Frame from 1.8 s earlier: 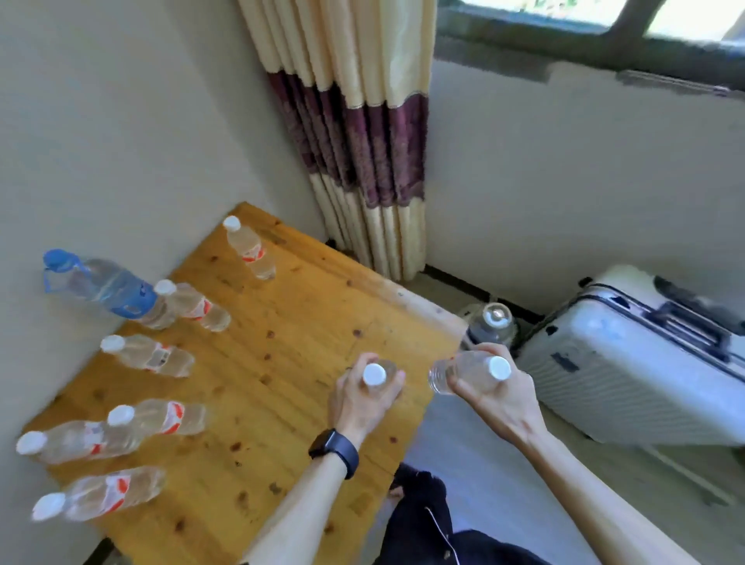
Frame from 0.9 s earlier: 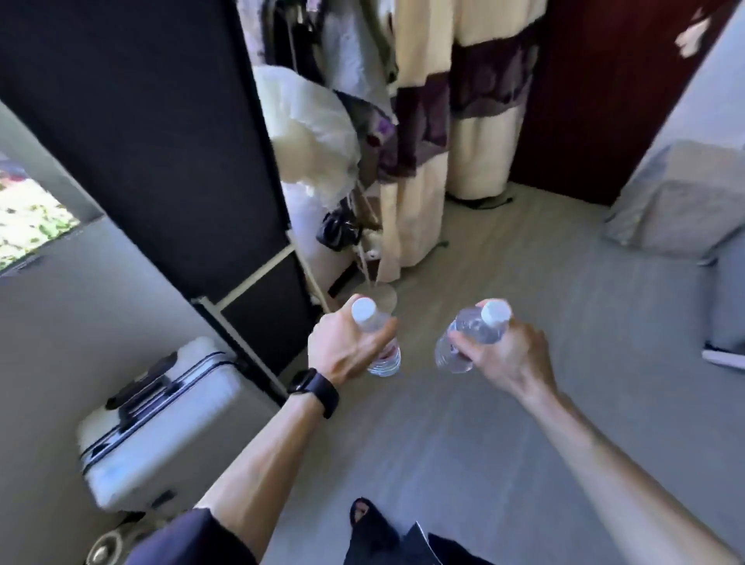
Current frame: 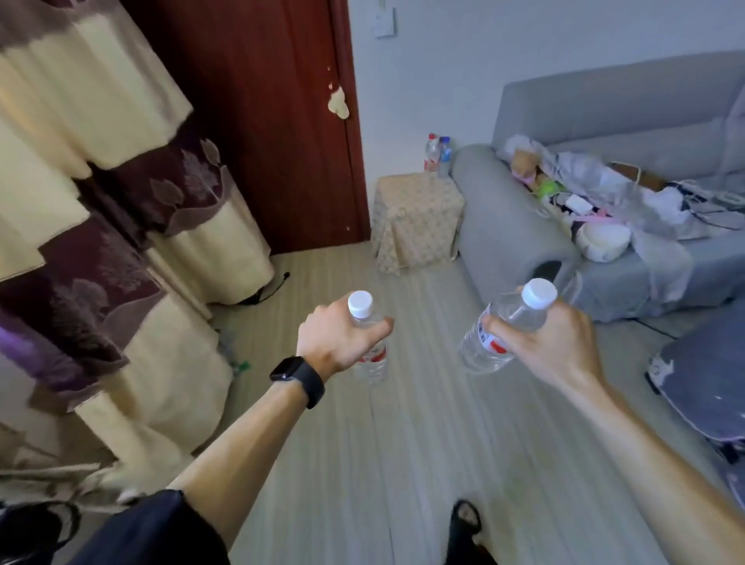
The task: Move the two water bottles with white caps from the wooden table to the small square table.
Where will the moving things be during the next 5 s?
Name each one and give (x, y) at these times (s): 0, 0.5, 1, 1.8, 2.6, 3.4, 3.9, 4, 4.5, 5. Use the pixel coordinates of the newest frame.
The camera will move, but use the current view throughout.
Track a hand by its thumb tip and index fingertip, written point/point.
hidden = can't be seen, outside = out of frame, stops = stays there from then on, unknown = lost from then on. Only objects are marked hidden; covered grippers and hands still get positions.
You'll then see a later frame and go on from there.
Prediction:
small clear water bottle with white cap: (367, 340) (407, 222) (383, 162) (418, 124) (432, 138) (431, 162) (430, 166) (432, 164) (439, 155) (437, 157)
small clear water bottle with white cap: (505, 328) (485, 217) (447, 156) (465, 125) (456, 132) (449, 164) (450, 166) (452, 165) (451, 153) (449, 155)
left hand: (389, 317)/(360, 326) (418, 215)/(398, 230) (393, 156)/(381, 172) (426, 124)/(417, 132) (441, 138)/(432, 144) (440, 161)/(429, 164) (438, 165)/(423, 170) (440, 163)/(425, 168) (447, 155)/(433, 160) (443, 159)/(431, 161)
right hand: (489, 317)/(513, 314) (473, 208)/(489, 212) (439, 147)/(451, 155) (459, 122)/(468, 122) (449, 131)/(456, 131) (444, 162)/(449, 163) (445, 161)/(453, 167) (447, 159)/(454, 167) (445, 148)/(450, 155) (445, 151)/(449, 153)

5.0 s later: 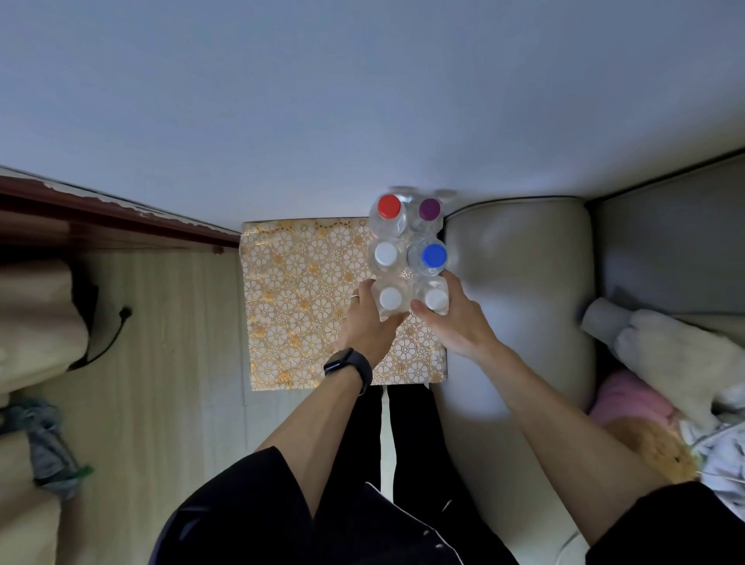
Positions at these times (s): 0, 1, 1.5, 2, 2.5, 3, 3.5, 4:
small clear water bottle with white cap: (390, 295) (390, 299) (387, 333) (387, 333) hidden hidden hidden hidden
small clear water bottle with white cap: (432, 295) (431, 300) (436, 336) (436, 336) hidden hidden hidden hidden
left hand: (407, 311)/(374, 285) (392, 321)/(371, 272) (351, 269)/(325, 190) unknown
right hand: (416, 300)/(438, 269) (424, 333)/(445, 265) (451, 314)/(436, 291) unknown

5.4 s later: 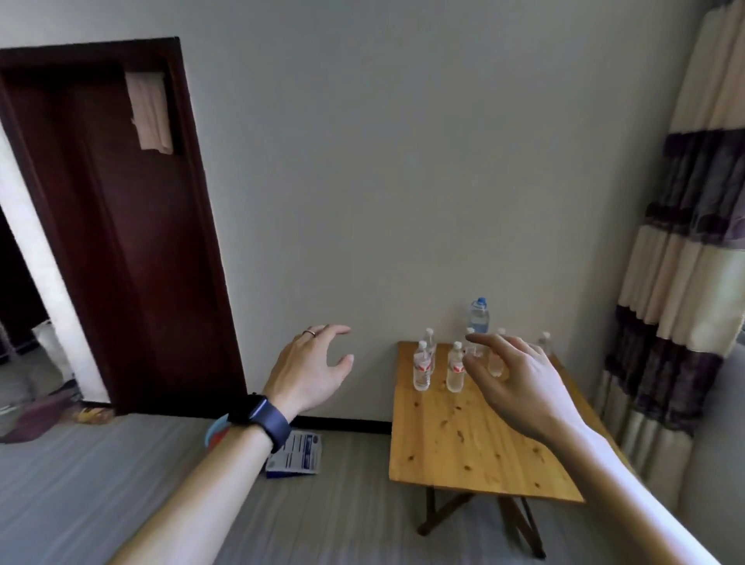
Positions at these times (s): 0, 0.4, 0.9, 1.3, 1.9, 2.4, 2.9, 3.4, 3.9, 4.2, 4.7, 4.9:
small clear water bottle with white cap: (421, 367) (421, 367) (421, 367) (421, 367) (423, 369) (418, 372) (418, 374) (428, 367) (468, 380) (476, 451) outside outside
small clear water bottle with white cap: (455, 368) (455, 368) (455, 368) (455, 368) (455, 373) (424, 388) (424, 391) (429, 391) (451, 416) (415, 515) outside outside
left hand: (351, 353)/(350, 327) (340, 362)/(341, 348) (390, 372)/(393, 367) (415, 346)/(409, 340) (420, 357)/(429, 352) (410, 357)/(428, 362) (417, 364)/(429, 358) (423, 355)/(433, 352) (449, 358)/(479, 365) (455, 417)/(503, 435) outside outside
right hand: (464, 353)/(466, 330) (421, 363)/(425, 354) (422, 369)/(426, 369) (445, 340)/(459, 337) (442, 348)/(457, 353) (420, 358)/(426, 369) (416, 361)/(432, 367) (423, 361)/(435, 366) (436, 367)/(448, 378) (413, 428)/(419, 468) outside outside

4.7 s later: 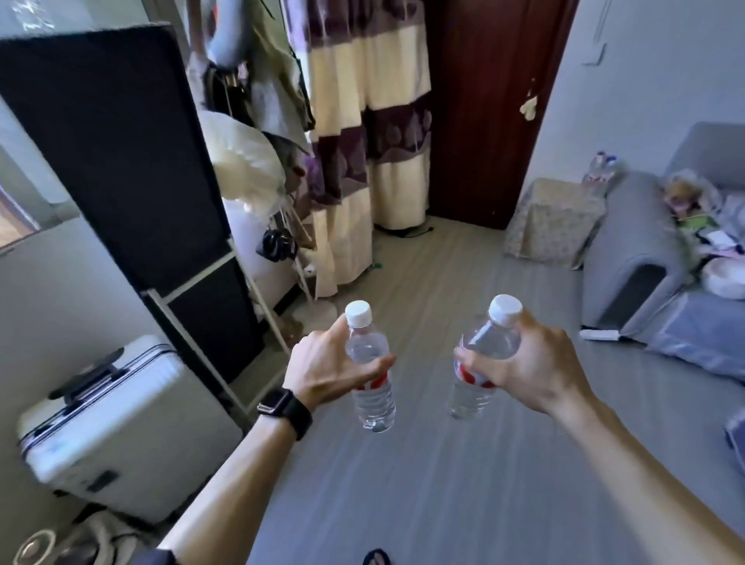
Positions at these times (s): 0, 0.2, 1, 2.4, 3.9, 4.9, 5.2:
small clear water bottle with white cap: (369, 367) (396, 315) (473, 195) (555, 119) (561, 167) (569, 161) (576, 156)
small clear water bottle with white cap: (484, 358) (499, 312) (551, 207) (603, 121) (577, 173) (580, 164) (585, 158)
left hand: (391, 356)/(362, 326) (415, 302)/(394, 285) (490, 181)/(474, 180) (568, 107)/(557, 111) (569, 166)/(563, 164) (573, 158)/(569, 159) (579, 153)/(575, 153)
right hand: (457, 352)/(484, 326) (475, 301)/(506, 294) (539, 193)/(559, 195) (595, 110)/(608, 111) (572, 168)/(579, 168) (581, 158)/(584, 161) (584, 153)/(587, 155)

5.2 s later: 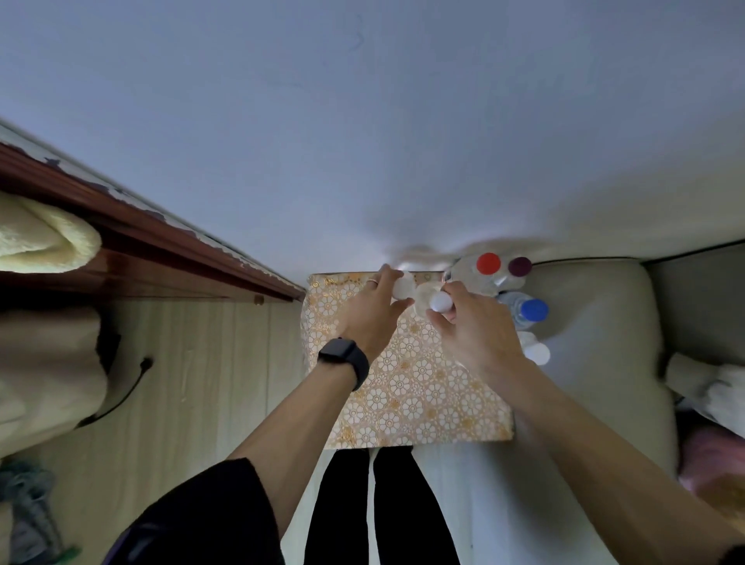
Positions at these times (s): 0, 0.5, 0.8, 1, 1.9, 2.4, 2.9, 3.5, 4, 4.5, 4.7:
small clear water bottle with white cap: (402, 289) (399, 276) (402, 272) (401, 272) (418, 298) (418, 298) hidden hidden hidden hidden hidden
small clear water bottle with white cap: (434, 301) (435, 272) (436, 271) (435, 271) (468, 297) (468, 297) hidden hidden hidden hidden hidden
left hand: (409, 294)/(396, 274) (416, 289)/(382, 263) (409, 282)/(388, 269) (410, 286)/(386, 265) (357, 445)/(350, 390) outside unknown
right hand: (428, 304)/(443, 289) (436, 275)/(447, 248) (439, 273)/(450, 251) (434, 275)/(448, 249) (508, 533)/(512, 423) unknown

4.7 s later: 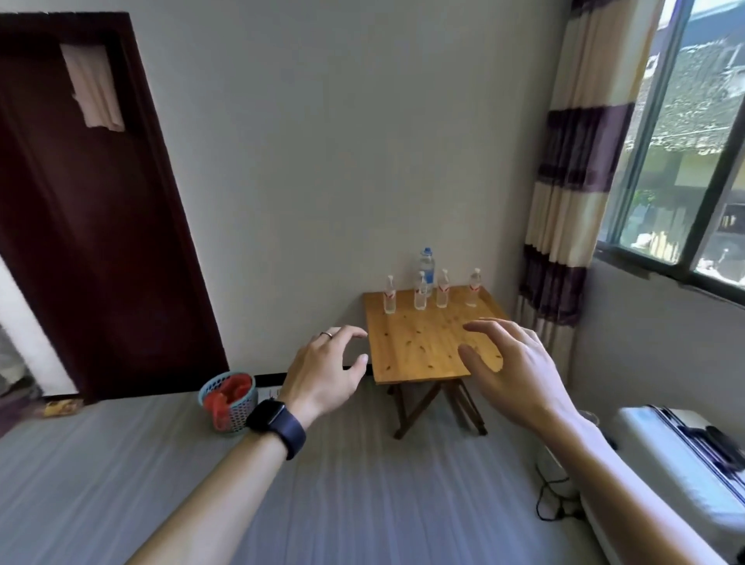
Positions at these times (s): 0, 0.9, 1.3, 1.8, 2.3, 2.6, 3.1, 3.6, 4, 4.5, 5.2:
small clear water bottle with white cap: (390, 296) (390, 296) (390, 296) (390, 296) (390, 297) (393, 305) (393, 307) (391, 303) (391, 308) (393, 305) (403, 318)
small clear water bottle with white cap: (420, 291) (420, 291) (420, 291) (420, 291) (420, 291) (420, 291) (419, 295) (395, 300) (396, 303) (384, 299) (338, 304)
left hand: (365, 357)/(365, 337) (350, 264)/(350, 257) (351, 274)/(353, 269) (362, 271)/(364, 268) (379, 273)/(384, 264) (389, 277)/(394, 267) (388, 276)/(392, 278) (384, 274)/(390, 275) (388, 280)/(394, 279) (388, 274)/(394, 274) (377, 272)/(386, 273)
right hand: (461, 346)/(463, 324) (401, 262)/(405, 256) (399, 279)/(402, 276) (392, 270)/(397, 270) (396, 273)/(404, 277) (405, 270)/(420, 270) (412, 276)/(418, 279) (392, 279)/(398, 284) (391, 280)/(400, 287) (382, 277)/(387, 281) (340, 274)/(337, 283)

